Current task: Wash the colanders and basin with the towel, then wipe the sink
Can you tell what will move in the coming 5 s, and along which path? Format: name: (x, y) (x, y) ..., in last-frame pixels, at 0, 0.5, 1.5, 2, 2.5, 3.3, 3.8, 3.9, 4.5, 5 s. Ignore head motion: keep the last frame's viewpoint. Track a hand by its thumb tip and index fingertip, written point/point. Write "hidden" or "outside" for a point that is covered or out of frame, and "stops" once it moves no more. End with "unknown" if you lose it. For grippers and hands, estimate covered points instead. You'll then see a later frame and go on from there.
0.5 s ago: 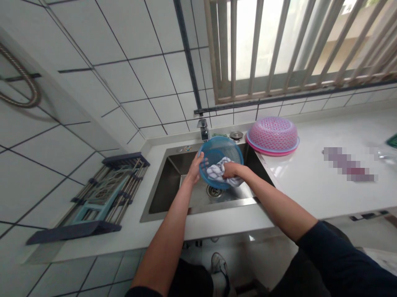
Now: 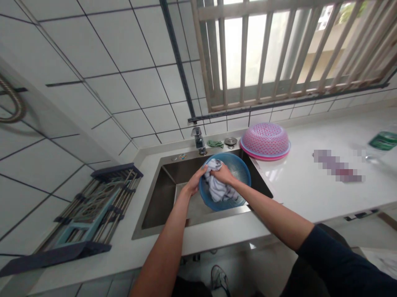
blue plastic colander: (225, 181) (220, 176) (195, 177) (178, 177) (189, 185) (194, 183) (198, 184) (199, 181) (207, 180) (208, 180)
white striped towel: (218, 181) (217, 191) (215, 170) (214, 191) (216, 171) (221, 172) (215, 175) (215, 171) (222, 172) (220, 173)
left hand: (208, 165)/(213, 166) (213, 171)/(210, 160) (173, 189)/(183, 191) (162, 190)/(167, 187) (185, 188)/(182, 163) (172, 178)/(170, 169) (186, 170)/(195, 157) (186, 171)/(194, 157) (197, 179)/(196, 163) (195, 174)/(199, 163)
right hand: (212, 171)/(208, 169) (214, 187)/(209, 184) (223, 171)/(215, 164) (218, 186)/(207, 180) (220, 166)/(207, 150) (224, 158)/(221, 153) (215, 164)/(211, 162) (217, 163)/(214, 160) (223, 171)/(222, 169) (222, 167)/(219, 164)

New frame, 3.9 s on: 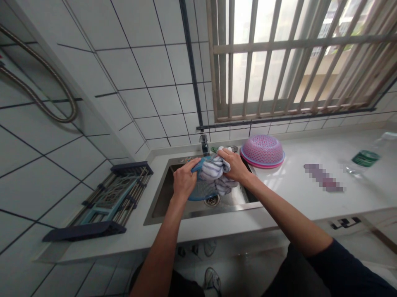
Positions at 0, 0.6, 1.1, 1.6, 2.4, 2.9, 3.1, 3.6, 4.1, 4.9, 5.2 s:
blue plastic colander: (205, 179) (210, 181) (211, 180) (213, 182) (211, 178) (213, 182) (212, 182) (211, 175) (212, 181) (217, 179) (212, 182)
white striped towel: (218, 172) (223, 174) (221, 175) (225, 176) (227, 174) (221, 179) (223, 177) (228, 173) (221, 179) (226, 174) (221, 179)
left hand: (194, 170)/(202, 159) (201, 179)/(201, 165) (200, 175)/(204, 165) (205, 175)/(203, 165) (199, 169)/(198, 164) (203, 177)/(210, 167) (203, 175)/(207, 166) (199, 170)/(195, 163) (202, 176)/(208, 167) (209, 176)/(206, 163) (203, 176)/(208, 167)
right hand: (220, 165)/(218, 163) (224, 173)/(223, 172) (223, 170)/(221, 167) (226, 172)/(225, 169) (230, 167)/(230, 163) (223, 174)/(220, 172) (225, 173)/(223, 170) (231, 165)/(231, 162) (222, 174)/(219, 171) (227, 172)/(225, 169) (222, 174)/(219, 170)

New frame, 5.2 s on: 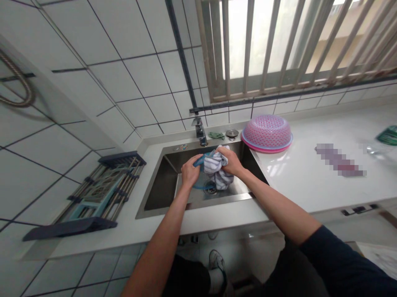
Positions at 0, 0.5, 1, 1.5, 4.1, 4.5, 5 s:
blue plastic colander: (208, 172) (203, 161) (207, 159) (197, 155) (203, 168) (191, 150) (200, 165)
white striped towel: (218, 167) (225, 157) (227, 155) (222, 150) (206, 152) (206, 169) (240, 114)
left hand: (198, 165)/(203, 156) (188, 156)/(187, 151) (192, 155)/(186, 144) (177, 153)/(177, 145) (178, 148)/(197, 158) (157, 147)/(171, 147) (168, 152)/(178, 155)
right hand: (218, 162)/(215, 158) (230, 151)/(230, 147) (229, 151)/(230, 147) (224, 147)/(223, 139) (197, 168)/(188, 164) (214, 178)/(201, 179) (239, 118)/(238, 118)

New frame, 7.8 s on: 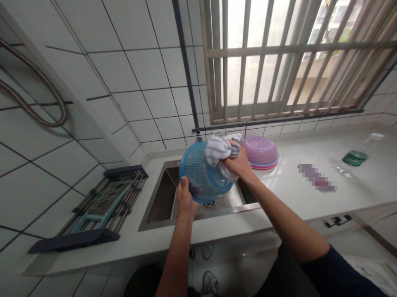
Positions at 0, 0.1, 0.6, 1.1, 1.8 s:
blue plastic colander: (207, 172) (205, 175) (201, 170) (196, 165) (206, 172)
white striped towel: (222, 154) (217, 159) (212, 173) (212, 191) hidden
right hand: (223, 152)/(223, 149) (212, 163)/(213, 161) (206, 182)/(203, 173) (213, 200)/(208, 202) unknown

